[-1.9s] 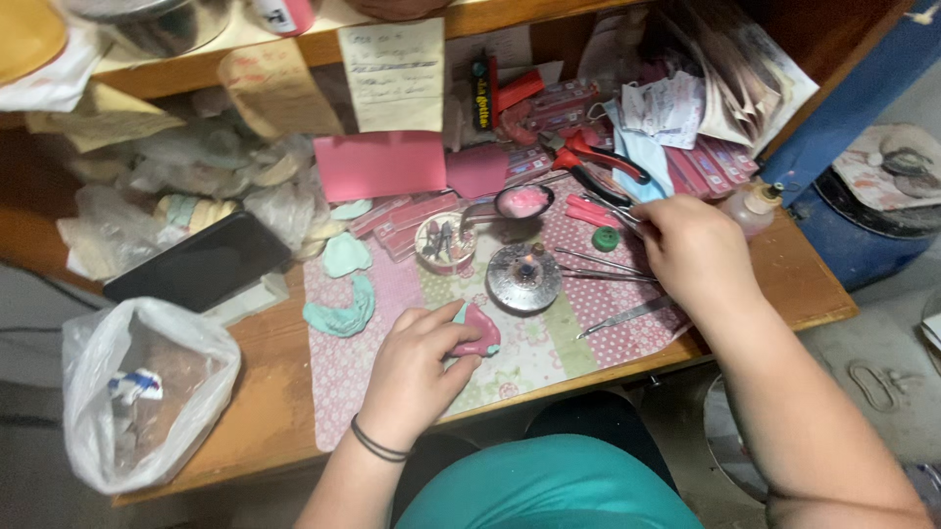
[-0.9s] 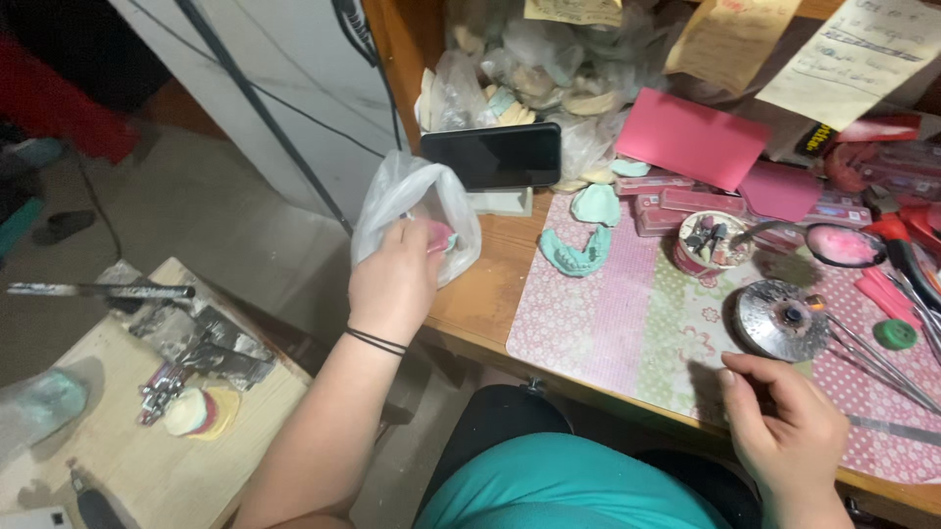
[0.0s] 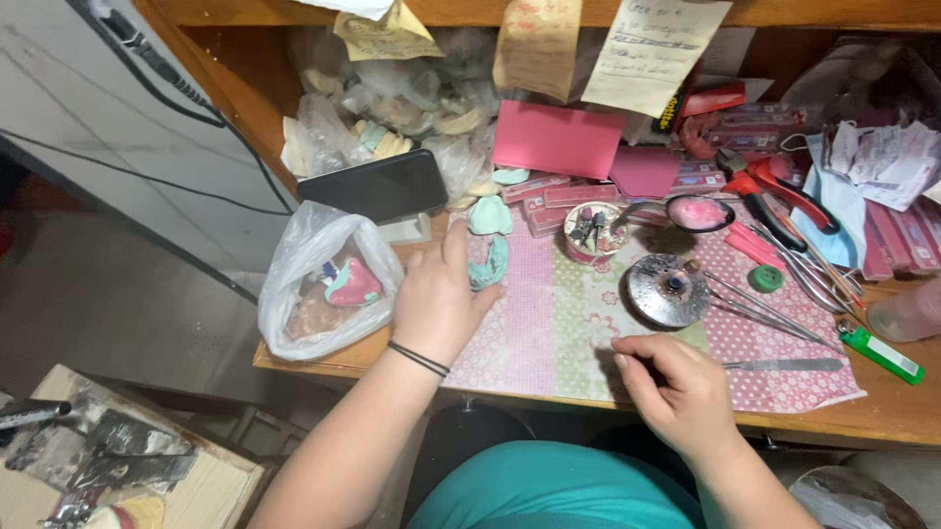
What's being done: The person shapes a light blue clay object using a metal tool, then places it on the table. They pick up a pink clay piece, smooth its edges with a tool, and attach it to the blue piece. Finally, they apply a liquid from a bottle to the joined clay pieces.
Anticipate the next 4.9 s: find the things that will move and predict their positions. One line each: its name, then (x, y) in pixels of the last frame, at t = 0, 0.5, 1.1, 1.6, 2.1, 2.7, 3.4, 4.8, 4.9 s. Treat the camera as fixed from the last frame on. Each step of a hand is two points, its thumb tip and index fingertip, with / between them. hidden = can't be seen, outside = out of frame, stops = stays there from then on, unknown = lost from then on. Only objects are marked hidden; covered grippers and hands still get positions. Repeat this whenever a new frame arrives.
light blue U-shaped dental cast: (488, 264) (579, 319) (575, 321) (571, 322) (569, 323) (568, 324) (568, 328) (622, 343) (629, 347)
left hand: (500, 291)/(460, 223) (567, 334)/(571, 276) (569, 336)/(558, 266) (580, 356)/(553, 262) (576, 359)/(558, 261) (569, 353)/(556, 262) (571, 361)/(555, 269) (641, 385)/(619, 288) (645, 391)/(631, 293)
right hand: (623, 357)/(618, 351) (601, 332)/(604, 283) (599, 348)/(609, 303) (604, 351)/(611, 312) (599, 357)/(609, 319) (596, 358)/(603, 322) (594, 354)/(601, 320) (779, 461)/(780, 441) (775, 453)/(774, 443)

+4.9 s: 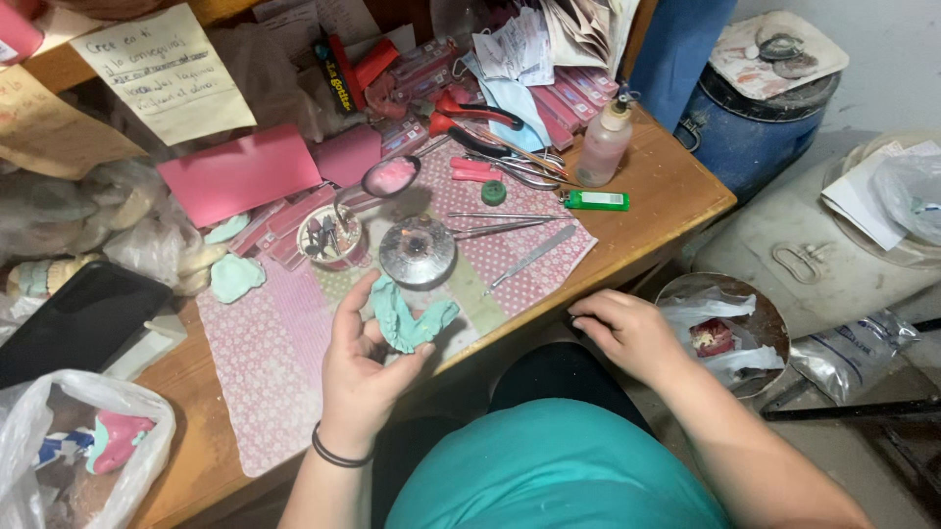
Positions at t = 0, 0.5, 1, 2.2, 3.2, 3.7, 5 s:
light blue U-shaped dental cast: (407, 320) (418, 322) (420, 325) (508, 321) (777, 268) (805, 260) (821, 263)
yellow and black utility knife: hidden (574, 359) (556, 391) (641, 323) (836, 270) (824, 262) (864, 242)
left hand: (430, 352)/(373, 277) (440, 353)/(386, 272) (444, 358)/(390, 272) (517, 366)/(488, 263) (779, 312)/(773, 217) (807, 299)/(800, 211) (780, 278)/(798, 221)
right hand: (576, 321)/(573, 314) (634, 395)/(625, 388) (586, 379)/(576, 362) (628, 342)/(604, 293) (769, 338)/(817, 265) (779, 325)/(825, 258) (875, 247)/(831, 243)

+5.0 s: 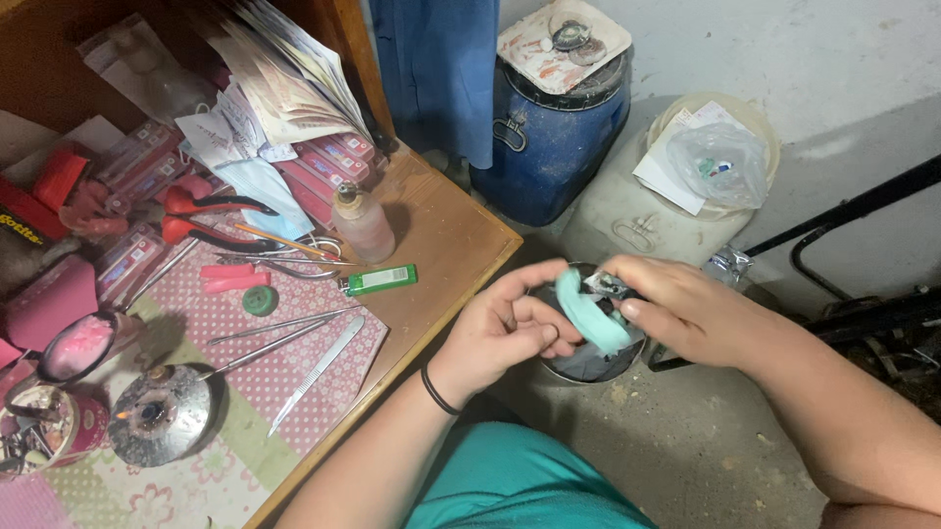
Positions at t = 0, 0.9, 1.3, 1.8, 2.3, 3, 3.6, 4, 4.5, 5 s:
light blue U-shaped dental cast: (588, 313) (499, 290) (517, 282) (545, 273) (560, 281) (562, 290) (564, 295) (568, 301) stops
yellow and black utility knife: (615, 289) (613, 280) (577, 266) (584, 269) (591, 272) (587, 279) (585, 286) (585, 291) stops
left hand: (558, 336)/(565, 268) (502, 316)/(502, 250) (539, 331)/(508, 233) (563, 317)/(533, 227) (577, 328)/(561, 240) (580, 337)/(570, 249) (582, 340)/(571, 256) stops
right hand: (620, 298)/(596, 286) (576, 260)/(567, 245) (574, 277)/(574, 290) (559, 277)/(600, 283) (568, 285)/(609, 290) (564, 287)/(608, 303) (566, 294)/(609, 309) (568, 301)/(612, 313) (572, 299)/(615, 318) (571, 301)/(608, 321)

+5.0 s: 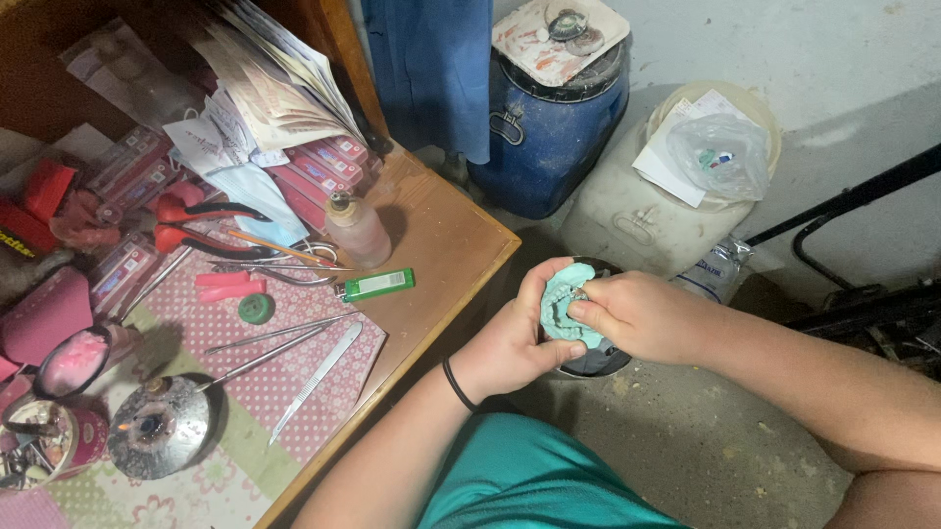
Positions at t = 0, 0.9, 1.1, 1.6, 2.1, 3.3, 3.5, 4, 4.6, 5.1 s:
light blue U-shaped dental cast: (565, 306) (560, 294) (564, 284) (575, 287) (581, 293) (573, 301) (573, 305) (577, 309) (599, 290) (598, 275)
yellow and black utility knife: (582, 297) (578, 290) (583, 284) (639, 255) (607, 281) (587, 295) (588, 299) (589, 304) (615, 290) (688, 312)
left hand: (583, 348)/(568, 259) (577, 340)/(560, 255) (581, 326)/(560, 246) (599, 337)/(585, 248) (595, 337)/(583, 253) (586, 346)/(577, 260) (588, 350)/(581, 263) (592, 351)/(589, 261) (615, 334)/(606, 255) (608, 314)/(606, 226)
right hand: (569, 303)/(607, 322) (568, 304)/(606, 314) (572, 297)/(610, 300) (641, 260)/(645, 280) (595, 285)/(627, 310) (576, 304)/(618, 321) (577, 310)/(619, 326) (576, 318)/(619, 330) (609, 296)/(642, 311) (649, 283)/(658, 313)

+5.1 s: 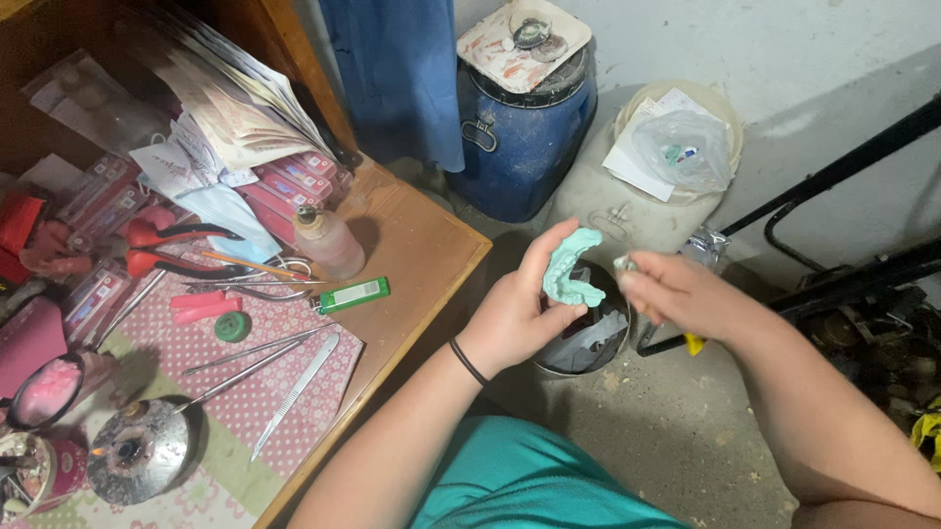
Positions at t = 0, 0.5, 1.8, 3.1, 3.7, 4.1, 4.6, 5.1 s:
light blue U-shaped dental cast: (568, 270) (567, 286) (546, 290) (542, 294) (542, 294) (552, 295) (565, 268) (542, 287)
yellow and black utility knife: (659, 301) (623, 311) (595, 285) (570, 293) (570, 301) (586, 305) (607, 274) (646, 287)
left hand: (579, 307)/(571, 223) (580, 319)/(574, 234) (566, 336)/(553, 244) (562, 339)/(545, 255) (565, 338)/(546, 258) (574, 337)/(557, 258) (585, 306)/(552, 230) (567, 333)/(541, 246)
right hand: (620, 276)/(631, 305) (588, 313)/(616, 336) (607, 296)/(576, 275) (564, 354)/(591, 278) (564, 348)/(592, 294) (572, 345)/(599, 301) (613, 300)/(623, 275) (631, 292)/(610, 284)

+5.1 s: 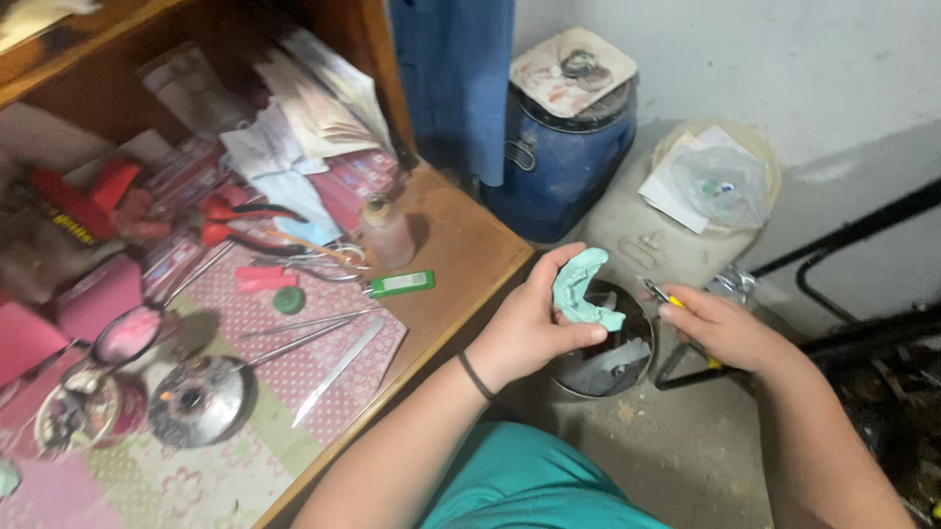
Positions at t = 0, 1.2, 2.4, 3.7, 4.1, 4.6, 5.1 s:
light blue U-shaped dental cast: (581, 291) outside outside outside outside outside outside
wooden drawer: hidden hidden hidden (430, 484) (358, 455) hidden hidden
yellow and black utility knife: (676, 307) (290, 447) (433, 412) (410, 521) hidden hidden hidden
left hand: (602, 335)/(583, 253) outside/(158, 492) outside/(238, 528) outside outside outside/(95, 507) outside/(126, 510)
right hand: (661, 310)/(641, 302) (253, 469)/(263, 471) (416, 430)/(404, 409) outside/(392, 491) (381, 444)/(366, 398) (273, 398)/(249, 355) (102, 294)/(155, 252)

